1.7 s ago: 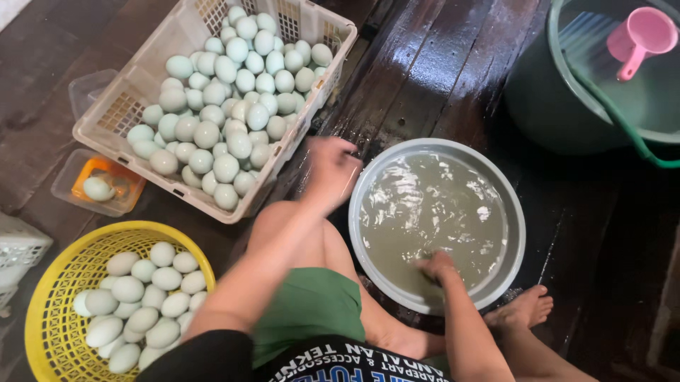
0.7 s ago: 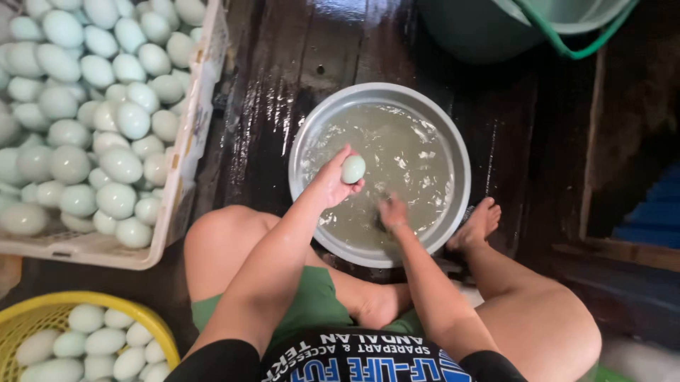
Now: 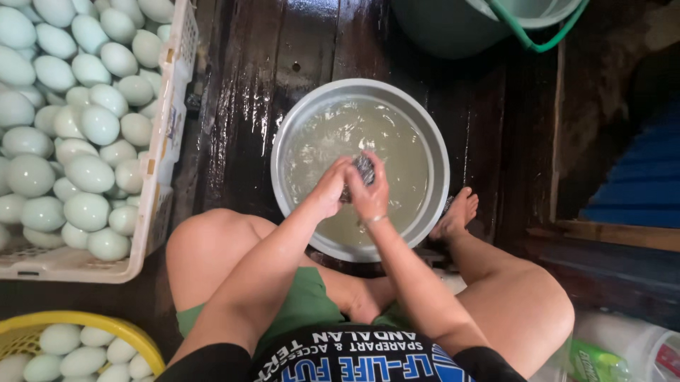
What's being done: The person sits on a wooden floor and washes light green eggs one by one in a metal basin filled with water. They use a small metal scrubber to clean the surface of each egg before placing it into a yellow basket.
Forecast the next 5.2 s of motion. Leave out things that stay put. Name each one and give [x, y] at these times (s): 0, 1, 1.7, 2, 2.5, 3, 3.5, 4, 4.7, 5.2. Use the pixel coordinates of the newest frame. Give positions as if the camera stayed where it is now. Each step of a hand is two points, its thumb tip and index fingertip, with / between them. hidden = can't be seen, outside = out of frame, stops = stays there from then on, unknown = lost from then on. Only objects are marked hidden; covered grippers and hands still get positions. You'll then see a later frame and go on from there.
steel wool scrubber: [361, 172] [377, 186] [374, 161] [379, 164] [375, 181] [373, 166] [372, 199] [366, 167] [357, 172] [354, 175]
left hand: [352, 157]/[357, 164] [336, 151]/[348, 167] [352, 163]/[361, 170] [356, 165]/[363, 177] [334, 154]/[347, 166] [356, 164]/[357, 172] [348, 161]/[356, 163] [345, 170]/[344, 175] [342, 164]/[343, 170] [350, 172]/[351, 175]
right hand: [347, 168]/[364, 151] [361, 183]/[374, 176] [344, 170]/[370, 156] [366, 164]/[386, 155] [367, 175]/[386, 169] [355, 167]/[379, 155] [358, 207]/[371, 189] [353, 167]/[373, 159] [344, 168]/[366, 159] [340, 174]/[363, 160]

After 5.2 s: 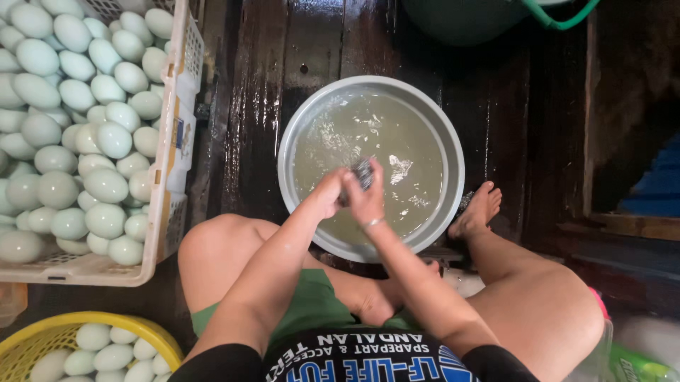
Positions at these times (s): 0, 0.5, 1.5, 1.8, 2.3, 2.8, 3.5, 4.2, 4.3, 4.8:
steel wool scrubber: [361, 175] hidden hidden hidden hidden hidden hidden [362, 207] [364, 187] [379, 210]
light green egg: hidden hidden hidden hidden hidden [320, 139] [134, 135] [142, 149] stops
light green egg: hidden hidden hidden hidden hidden [364, 192] [369, 206] [353, 183] [350, 176] [332, 170]
left hand: [357, 172]/[359, 175] [338, 193]/[331, 191] [319, 188]/[320, 190] [317, 196]/[318, 185] [321, 191]/[323, 189] [328, 146]/[321, 123] [148, 131]/[136, 124] [351, 172]/[348, 161] [360, 174]/[359, 163] [323, 151]/[341, 154]
right hand: [346, 174]/[370, 158] [393, 204]/[396, 182] [343, 220]/[343, 221] [336, 177]/[338, 177] [359, 174]/[360, 165] [361, 204]/[364, 183] [368, 220]/[369, 198] [343, 199]/[351, 173] [340, 193]/[350, 167] [376, 220]/[380, 201]

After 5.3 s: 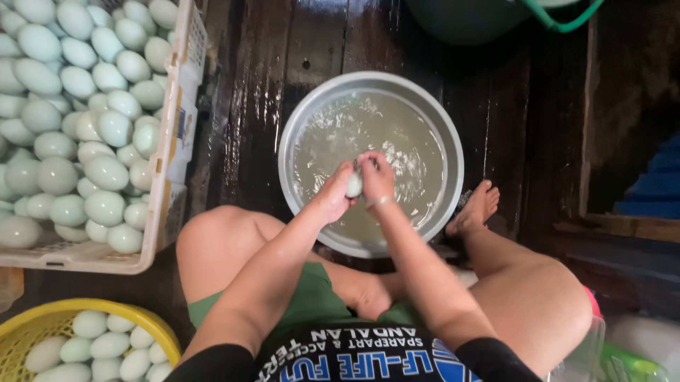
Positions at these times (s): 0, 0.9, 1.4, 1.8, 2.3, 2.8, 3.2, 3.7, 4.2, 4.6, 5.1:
steel wool scrubber: [367, 164] [379, 173] [370, 195] [356, 169] [366, 169] [369, 162] [386, 169] [356, 171] [376, 158] [377, 157] [364, 166]
left hand: [351, 161]/[360, 170] [355, 164]/[363, 173] [350, 152]/[348, 161] [339, 157]/[350, 162] [352, 156]/[361, 166] [354, 162]/[363, 172] [359, 163]/[359, 166] [342, 155]/[359, 165] [357, 165]/[365, 174] stops
right hand: [361, 157]/[360, 156] [373, 163]/[373, 164] [377, 197]/[377, 197] [340, 179]/[364, 148] [369, 160]/[374, 160] [361, 163]/[368, 157] [375, 166]/[389, 159] [369, 172]/[382, 169] [370, 163]/[386, 153] [360, 166]/[379, 149] [351, 168]/[367, 149]

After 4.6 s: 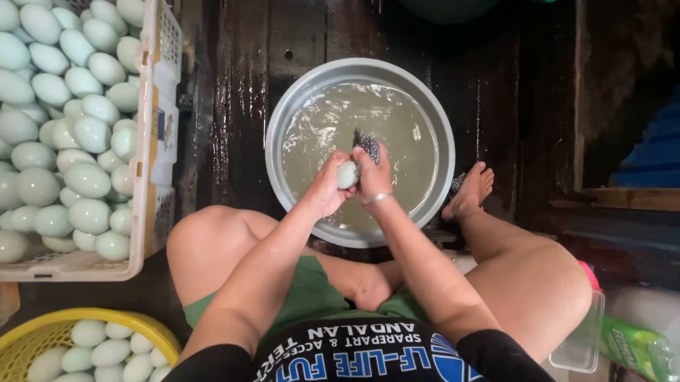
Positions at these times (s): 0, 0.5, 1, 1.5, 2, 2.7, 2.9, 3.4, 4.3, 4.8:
steel wool scrubber: [367, 146] [354, 156] [376, 189] [364, 151] [357, 159] [348, 162] [369, 148] [380, 160] [350, 161] [369, 146]
right hand: [350, 156]/[369, 138] [340, 159]/[356, 139] [369, 193]/[382, 184] [357, 154]/[367, 151] [352, 158]/[364, 153] [349, 161]/[363, 151] [358, 150]/[373, 141] [369, 161]/[387, 151] [336, 162]/[354, 147] [358, 147]/[372, 138]

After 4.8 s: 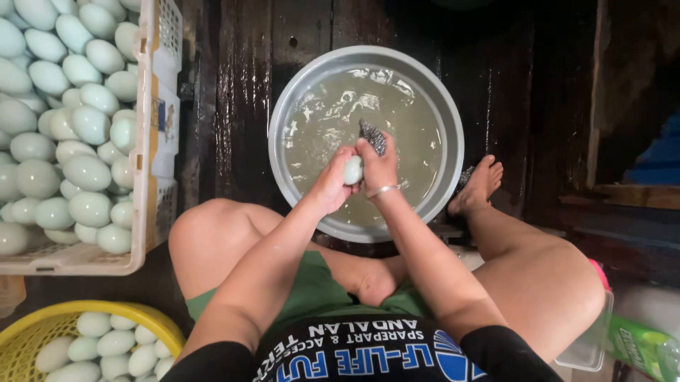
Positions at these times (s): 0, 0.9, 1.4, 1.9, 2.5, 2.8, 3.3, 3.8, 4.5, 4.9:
steel wool scrubber: [373, 139] [382, 169] [369, 141] [367, 142] [377, 171] [383, 161] [357, 157] [373, 140] [378, 173] [372, 153]
left hand: [347, 145]/[359, 156] [340, 139]/[353, 149] [346, 148]/[354, 156] [352, 148]/[352, 155] [347, 145]/[356, 154] [344, 142]/[351, 151] [343, 146]/[357, 153] [348, 147]/[353, 154] [347, 145]/[356, 161] [330, 143]/[354, 159]
right hand: [362, 141]/[377, 131] [363, 168]/[376, 173] [359, 141]/[372, 131] [362, 141]/[372, 127] [365, 173]/[385, 163] [378, 150]/[383, 155] [343, 159]/[363, 142] [362, 144]/[376, 134] [369, 178]/[385, 169] [369, 147]/[372, 145]

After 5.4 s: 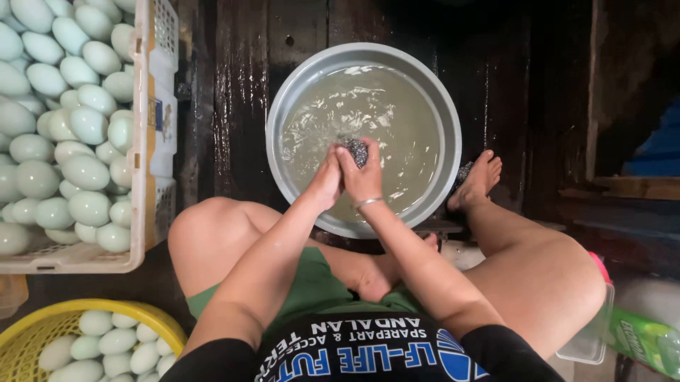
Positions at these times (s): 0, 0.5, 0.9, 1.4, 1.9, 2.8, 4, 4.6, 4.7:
steel wool scrubber: [354, 152] [381, 151] [381, 155] [375, 144] [365, 158] hidden [379, 182] [374, 188] [372, 184]
light green egg: [349, 163] [357, 170] [346, 162] [356, 175] [352, 166] [340, 177] [25, 191] [32, 187] [32, 187]
left hand: [333, 146]/[350, 151] [360, 156]/[357, 159] [343, 144]/[356, 149] [360, 158]/[351, 153] [354, 178]/[352, 154] [343, 192]/[337, 174] [64, 189]/[15, 175] [65, 234]/outside [136, 190]/[92, 183]
right hand: [340, 151]/[360, 140] [367, 146]/[380, 140] [379, 141]/[380, 149] [363, 140]/[376, 139] [355, 138]/[360, 151] [364, 168]/[369, 159] [379, 190]/[383, 173] [373, 198]/[377, 181] [367, 197]/[373, 179]

